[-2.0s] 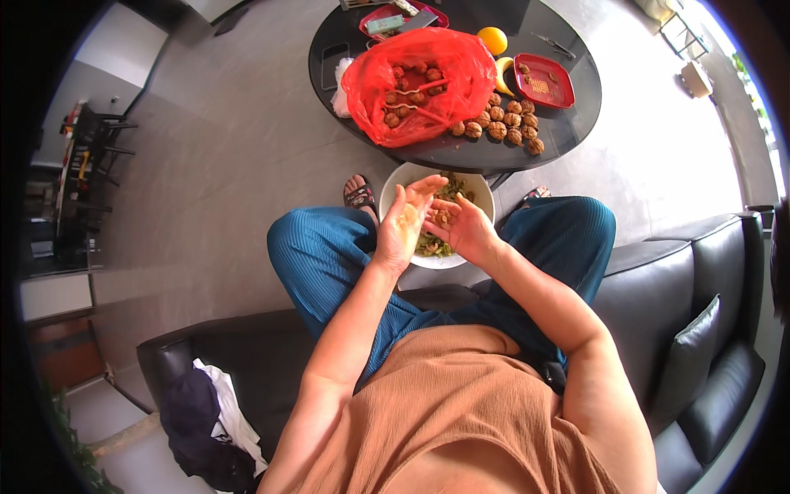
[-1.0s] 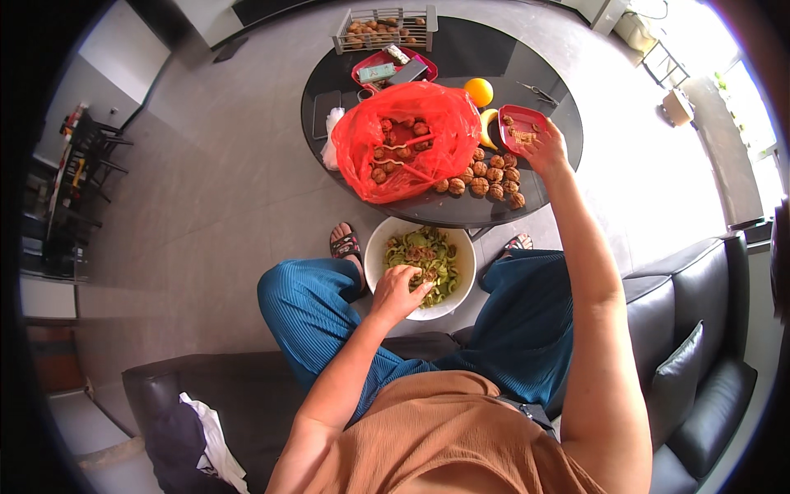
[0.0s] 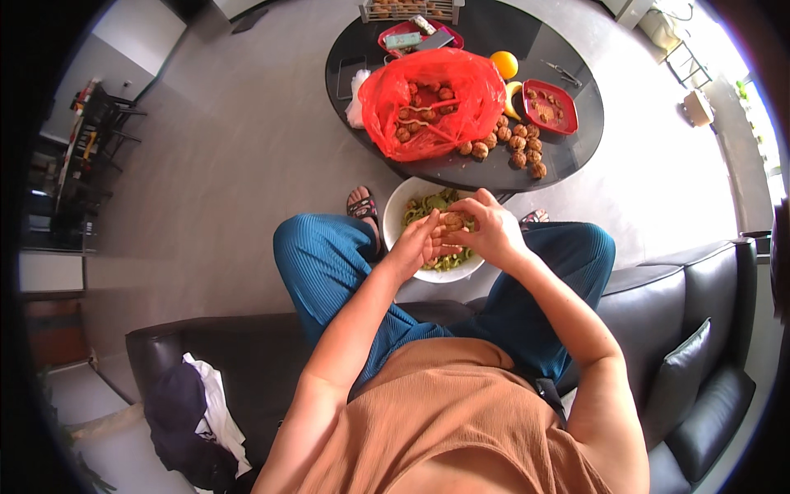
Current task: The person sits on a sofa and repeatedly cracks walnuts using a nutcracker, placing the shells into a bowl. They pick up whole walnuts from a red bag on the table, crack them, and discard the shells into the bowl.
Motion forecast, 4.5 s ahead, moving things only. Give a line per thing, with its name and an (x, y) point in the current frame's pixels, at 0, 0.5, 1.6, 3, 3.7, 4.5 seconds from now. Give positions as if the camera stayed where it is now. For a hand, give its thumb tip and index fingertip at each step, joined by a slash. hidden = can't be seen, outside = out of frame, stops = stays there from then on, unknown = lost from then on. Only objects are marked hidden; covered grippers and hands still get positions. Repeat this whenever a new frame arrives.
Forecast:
brown walnut: (453, 222) (446, 219) (439, 213) (447, 218) (444, 217) (440, 210)
left hand: (437, 210)/(457, 218) (433, 215)/(440, 208) (421, 208)/(436, 203) (436, 219)/(440, 209) (421, 212)/(430, 207) (438, 219)/(437, 204)
right hand: (459, 231)/(459, 207) (443, 231)/(447, 213) (449, 219)/(443, 204) (452, 212)/(443, 212) (462, 211)/(444, 208) (455, 206)/(445, 208)

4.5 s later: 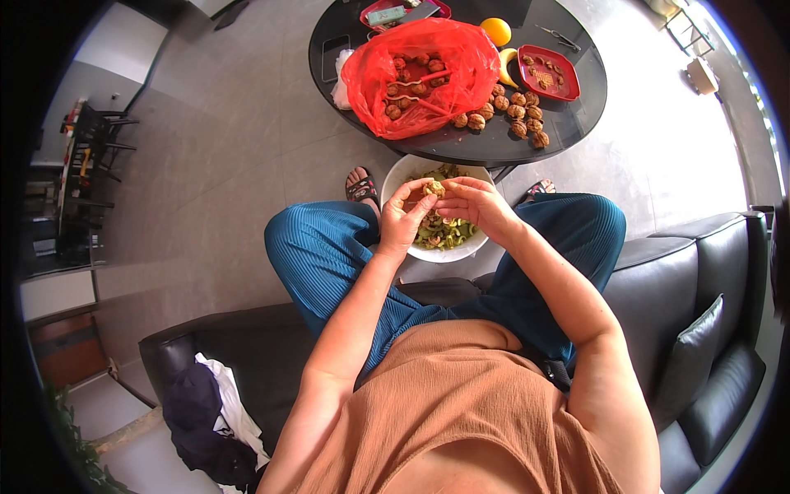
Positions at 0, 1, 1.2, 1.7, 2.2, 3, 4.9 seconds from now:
right hand: (452, 184)/(442, 186) (444, 192)/(442, 189) (441, 196)/(442, 191) (447, 194)/(448, 187) (459, 180)/(455, 181) (440, 203)/(441, 187) (440, 196)/(446, 198)

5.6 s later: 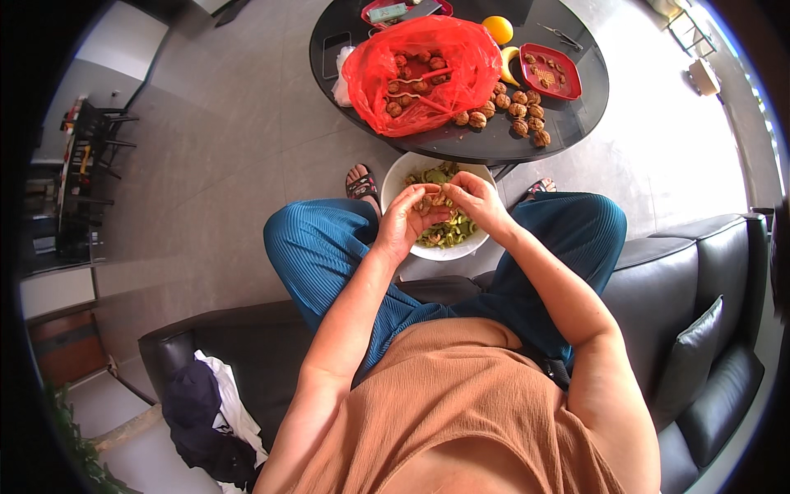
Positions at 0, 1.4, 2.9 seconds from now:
left hand: (425, 190)/(438, 187) (411, 184)/(417, 195) (407, 179)/(442, 185)
right hand: (445, 186)/(448, 194) (440, 213)/(439, 214) (444, 197)/(446, 191)

